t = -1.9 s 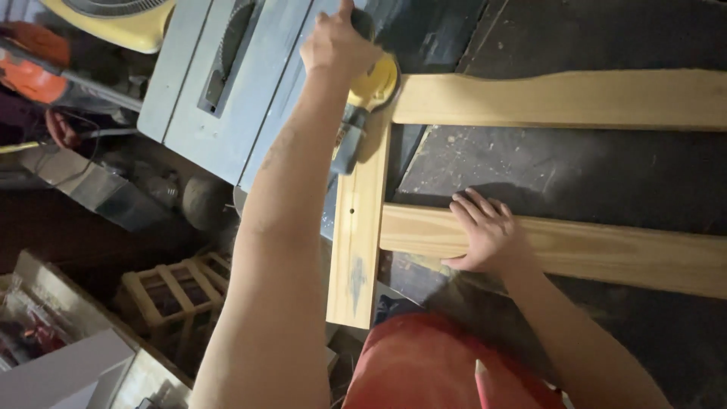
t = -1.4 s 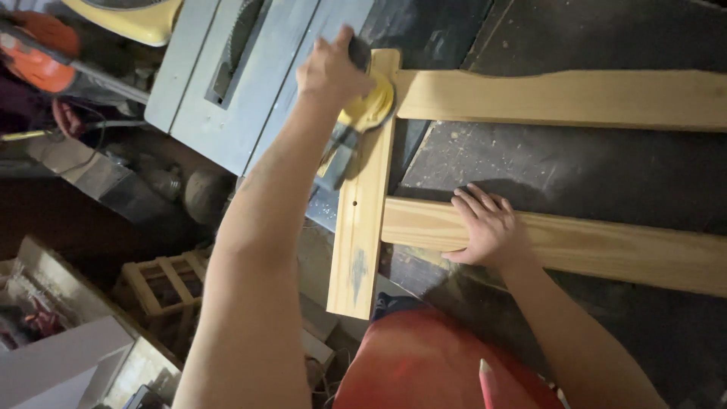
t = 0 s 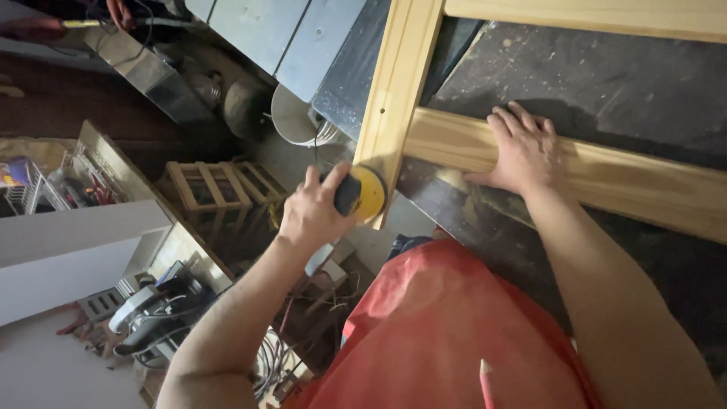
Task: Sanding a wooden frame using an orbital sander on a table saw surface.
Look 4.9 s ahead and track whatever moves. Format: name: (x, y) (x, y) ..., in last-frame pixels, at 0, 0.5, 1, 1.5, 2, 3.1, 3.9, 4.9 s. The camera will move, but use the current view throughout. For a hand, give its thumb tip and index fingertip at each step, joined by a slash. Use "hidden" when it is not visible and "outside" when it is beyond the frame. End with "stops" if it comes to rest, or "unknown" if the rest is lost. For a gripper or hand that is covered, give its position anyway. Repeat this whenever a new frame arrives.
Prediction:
yellow and black orbital sander: (356, 194) (358, 178) (358, 192) (369, 140) (337, 216) (317, 210) (385, 108) (380, 90)
left hand: (357, 219)/(348, 166) (358, 204)/(348, 145) (358, 216)/(347, 162) (368, 139)/(362, 99) (348, 229)/(326, 188) (309, 221)/(297, 179) (386, 119)/(386, 63) (385, 93)/(374, 42)

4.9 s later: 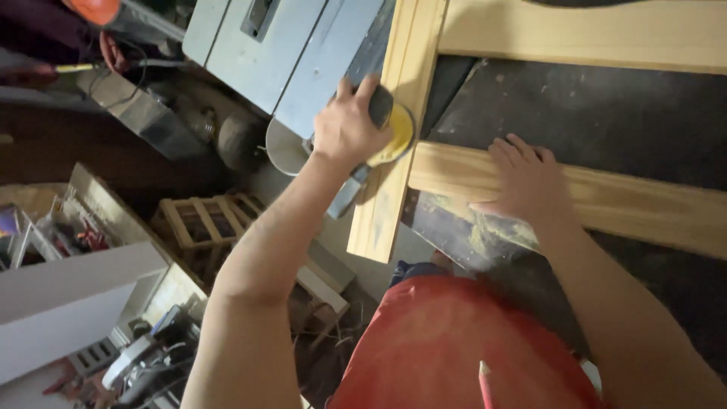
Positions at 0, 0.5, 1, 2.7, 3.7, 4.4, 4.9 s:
yellow and black orbital sander: (384, 127) (393, 79) (401, 33) (418, 51) (364, 243) (372, 211) (363, 251)

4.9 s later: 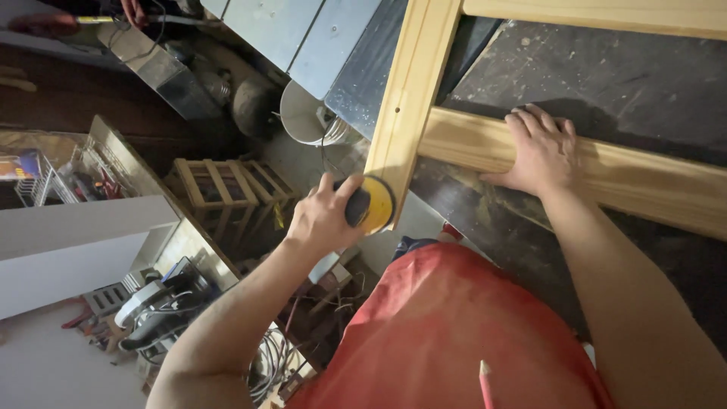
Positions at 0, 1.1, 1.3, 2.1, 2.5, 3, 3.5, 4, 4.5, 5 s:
yellow and black orbital sander: (366, 206) (373, 192) (377, 156) (376, 183) (379, 166) (364, 232) (362, 226) (366, 234) (368, 224) (373, 218)
left hand: (367, 228)/(361, 179) (369, 215)/(367, 163) (372, 178)/(371, 124) (374, 209)/(370, 153) (374, 193)/(371, 133) (369, 254)/(359, 208) (371, 247)/(357, 201) (373, 256)/(363, 208) (372, 244)/(364, 198) (384, 239)/(373, 190)

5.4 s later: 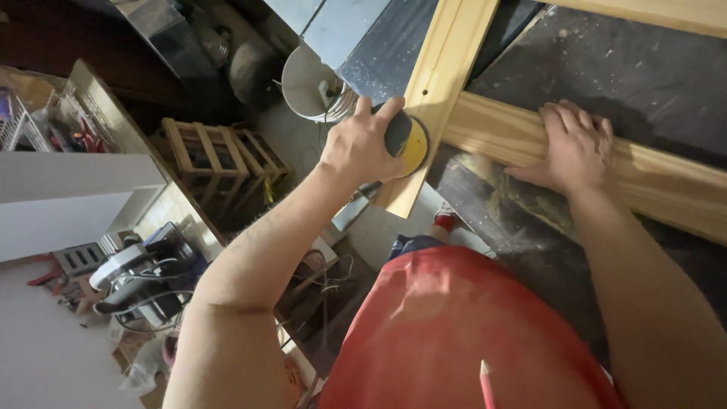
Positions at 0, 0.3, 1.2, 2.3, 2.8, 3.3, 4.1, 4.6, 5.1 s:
yellow and black orbital sander: (400, 142) (384, 194) (399, 153) (390, 175) (394, 162) (387, 203) (383, 182) (406, 172) (371, 176)
left hand: (403, 159)/(400, 107) (395, 221)/(383, 167) (399, 174)/(398, 119) (395, 202)/(389, 145) (401, 183)/(394, 129) (393, 231)/(385, 183) (387, 200)/(377, 151) (414, 189)/(413, 148) (403, 171)/(387, 156)
right hand: (511, 174)/(543, 112) (510, 174)/(544, 115) (513, 175)/(542, 113) (510, 176)/(545, 113) (510, 178)/(541, 116) (510, 178)/(544, 113) (510, 176)/(544, 113) (548, 176)/(594, 134) (512, 172)/(555, 135)

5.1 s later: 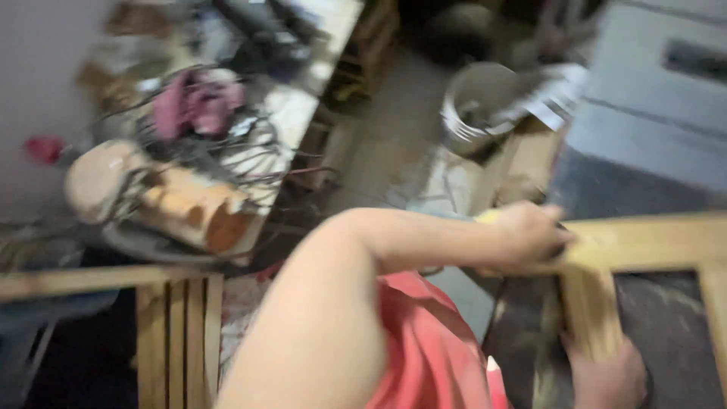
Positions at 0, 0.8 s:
yellow and black orbital sander: (534, 236) (554, 258)
left hand: (567, 268)/(562, 244) (539, 271)/(588, 252)
right hand: (558, 335)/(602, 352) (559, 338)/(623, 339)

